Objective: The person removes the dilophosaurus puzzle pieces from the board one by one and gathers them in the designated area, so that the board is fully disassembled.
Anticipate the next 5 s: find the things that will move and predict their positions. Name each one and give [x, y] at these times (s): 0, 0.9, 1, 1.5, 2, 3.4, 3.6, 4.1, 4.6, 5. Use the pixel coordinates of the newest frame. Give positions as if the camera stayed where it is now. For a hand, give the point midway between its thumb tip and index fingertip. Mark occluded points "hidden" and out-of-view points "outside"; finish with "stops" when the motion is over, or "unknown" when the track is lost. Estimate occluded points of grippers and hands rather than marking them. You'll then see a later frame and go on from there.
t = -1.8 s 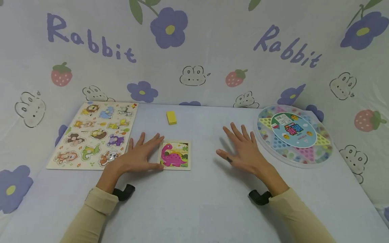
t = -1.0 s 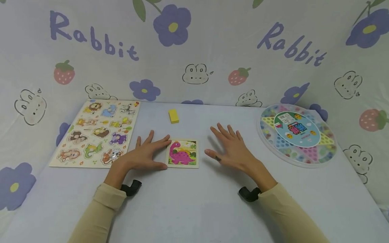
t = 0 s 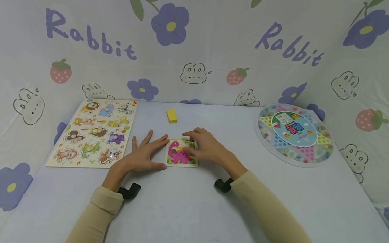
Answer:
right hand: [188, 141] [179, 144] [179, 144] [179, 145] [179, 142] [180, 140] stops

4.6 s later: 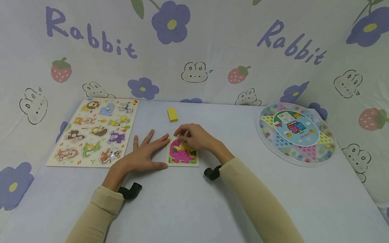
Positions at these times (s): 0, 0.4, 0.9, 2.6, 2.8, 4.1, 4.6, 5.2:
jigsaw piece with pink dinosaur head and neck: [175, 143] [175, 143] [175, 143] [206, 144] stops
right hand: [182, 137] [181, 138] [182, 137] [211, 138] [210, 138] [210, 138] [205, 136] [190, 140]

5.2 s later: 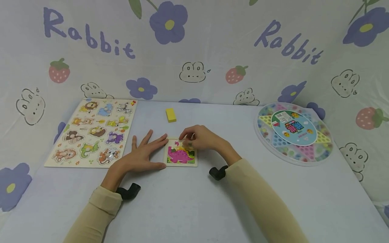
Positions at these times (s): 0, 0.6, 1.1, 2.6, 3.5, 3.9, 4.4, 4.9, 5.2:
cream jigsaw piece with pink snout: [180, 143] [181, 143] [180, 143] [181, 143] [182, 141] [189, 140] [204, 140] [217, 143] [216, 144]
right hand: [188, 140] [183, 143] [183, 143] [187, 138] [189, 136] [196, 135] [210, 136] [221, 138] [220, 139]

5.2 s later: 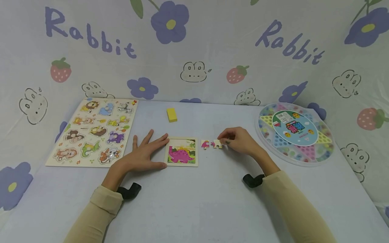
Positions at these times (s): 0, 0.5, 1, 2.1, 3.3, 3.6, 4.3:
right hand: [221, 139] [221, 140] [221, 140] [220, 144] [195, 144] stops

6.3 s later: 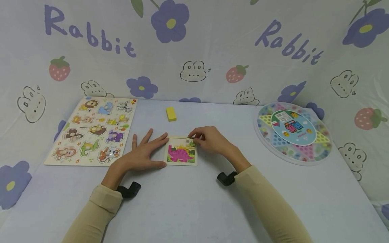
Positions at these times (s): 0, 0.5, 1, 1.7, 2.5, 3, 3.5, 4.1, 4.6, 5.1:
jigsaw piece with green leaves: [190, 142] [190, 141] [193, 142] [214, 140] [228, 144] stops
right hand: [195, 138] [196, 138] [199, 137] [219, 136] [231, 139] [230, 140] [230, 139] [230, 140] [229, 137] [209, 137]

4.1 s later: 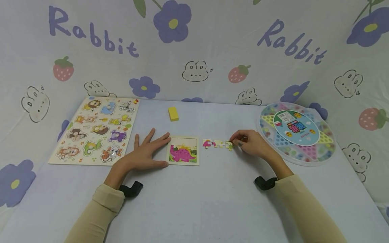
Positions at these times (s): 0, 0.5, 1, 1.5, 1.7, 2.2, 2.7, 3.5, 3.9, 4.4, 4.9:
right hand: [232, 140] [231, 137] [211, 137] [191, 141] [187, 142] [186, 146] [185, 146] [184, 146] stops

